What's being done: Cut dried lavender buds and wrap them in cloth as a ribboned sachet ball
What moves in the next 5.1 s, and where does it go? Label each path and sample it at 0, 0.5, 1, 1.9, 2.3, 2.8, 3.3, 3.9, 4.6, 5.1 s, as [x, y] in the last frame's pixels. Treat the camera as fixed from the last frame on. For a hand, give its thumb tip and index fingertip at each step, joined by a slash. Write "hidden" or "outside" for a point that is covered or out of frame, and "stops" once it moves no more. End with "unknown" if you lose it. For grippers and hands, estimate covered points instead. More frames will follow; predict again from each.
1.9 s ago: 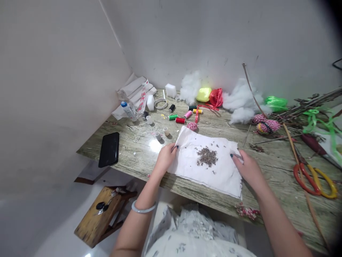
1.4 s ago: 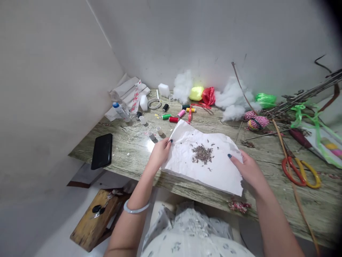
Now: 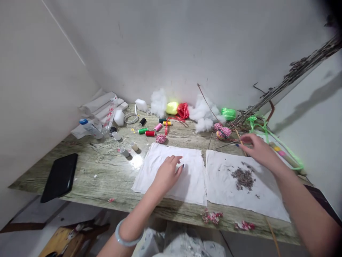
wad of white cotton stuffing: [204, 125] [204, 124] [196, 134] [182, 164] [180, 163] [175, 166] [174, 167] [175, 172] [168, 165] [168, 165]
left hand: [181, 167]/[183, 159] [159, 175]/[165, 166] [167, 163]/[166, 149] [169, 160]/[169, 159] [168, 165]/[167, 161] [161, 162]/[160, 158] [161, 170]/[163, 159] [155, 171]/[157, 162] [182, 207]/[192, 212] [187, 220]/[195, 228]
right hand: [240, 145]/[240, 139] [205, 124]/[203, 121] [197, 133]/[200, 128] [195, 160]/[198, 167] [183, 172]/[201, 153] [190, 182]/[189, 179] [186, 184]/[182, 182] [205, 186]/[198, 175] unknown

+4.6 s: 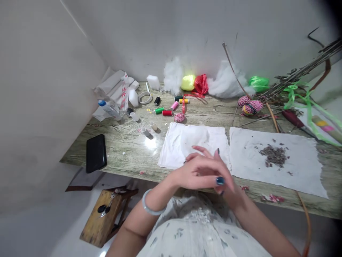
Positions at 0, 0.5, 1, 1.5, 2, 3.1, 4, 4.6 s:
wad of white cotton stuffing: [194, 141] [194, 141] [194, 141] [198, 148] [198, 148] [196, 148] [193, 147] [195, 149]
left hand: [222, 180]/[227, 184] [231, 192]/[232, 198] [231, 207]/[234, 214] [190, 136]/[190, 133] [184, 135]/[184, 136] [176, 132]/[179, 128] [183, 146]/[184, 141] [180, 150]/[179, 140]

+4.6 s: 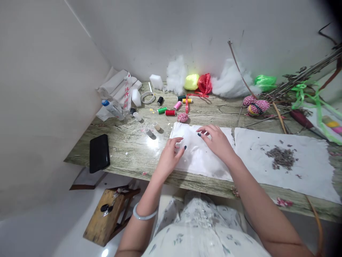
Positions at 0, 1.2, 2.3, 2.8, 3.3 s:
left hand: [184, 150]/[184, 140] [211, 174]/[210, 160] [190, 160]/[194, 155] [194, 154]/[194, 154] [184, 150]/[187, 142]
right hand: [201, 136]/[197, 134] [218, 166]/[216, 161] [224, 161]/[221, 154] [221, 157]/[218, 154] [226, 157]/[228, 146]

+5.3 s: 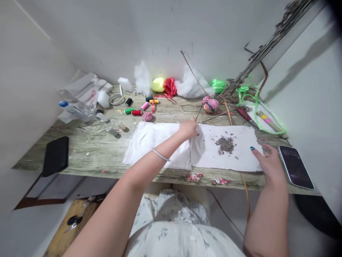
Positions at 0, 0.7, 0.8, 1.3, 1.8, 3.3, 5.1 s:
white cloth sheet: [227, 147] [226, 149] [225, 148] [204, 136] [156, 122] [153, 120] [159, 134]
pile of dried lavender buds: [226, 144] [224, 145] [224, 145] [203, 134] [159, 121] [157, 117] hidden
left hand: [197, 135]/[193, 122] [195, 143]/[195, 141] [197, 140]/[196, 139] [172, 121]/[172, 123] [133, 107]/[135, 108] [130, 124]/[133, 122] [129, 143]/[126, 139]
right hand: [250, 151]/[262, 145] [248, 140]/[251, 141] [249, 139]/[252, 140] [237, 126]/[239, 124] [183, 119]/[186, 117] [174, 140]/[176, 136] [190, 145]/[189, 142]

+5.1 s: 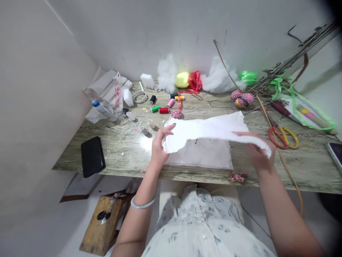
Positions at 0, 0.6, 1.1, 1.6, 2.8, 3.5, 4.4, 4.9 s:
white cloth sheet: [211, 130] [202, 137] [206, 125] [211, 102] [272, 147] stops
white cloth sheet: [198, 151] [198, 151] [198, 151] [198, 151] [198, 151] [198, 143] [240, 139] [289, 142]
pile of dried lavender buds: hidden hidden hidden [194, 131] [194, 131] [194, 131] [228, 129] [276, 133]
wad of white cotton stuffing: [199, 151] [199, 151] [199, 151] [199, 151] [199, 151] [199, 151] [246, 136] [292, 140]
left hand: [177, 141]/[172, 137] [173, 147]/[171, 148] [166, 123]/[172, 121] [166, 95]/[169, 100] [239, 153]/[244, 138] [170, 140]/[168, 141] [197, 128]/[198, 129] [239, 139]/[239, 134]
right hand: [243, 141]/[238, 139] [235, 147]/[228, 145] [241, 130]/[236, 123] [249, 108]/[245, 103] [312, 144]/[328, 134] [222, 144]/[224, 143] [262, 142]/[260, 142] [315, 146]/[314, 145]

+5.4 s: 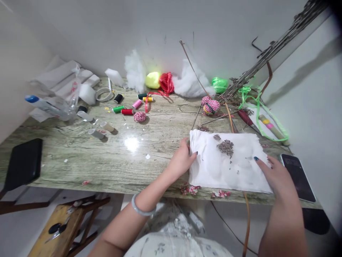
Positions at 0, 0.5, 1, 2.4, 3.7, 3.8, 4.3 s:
white cloth sheet: [227, 161] [202, 161] [151, 153] [145, 155] stops
pile of dried lavender buds: [226, 147] [196, 145] [150, 138] [141, 146] [144, 153] stops
wad of white cotton stuffing: [228, 159] [199, 160] [147, 153] [141, 156] stops
left hand: [194, 154]/[189, 139] [161, 153]/[165, 144] [115, 149]/[116, 140] [111, 153]/[116, 149] stops

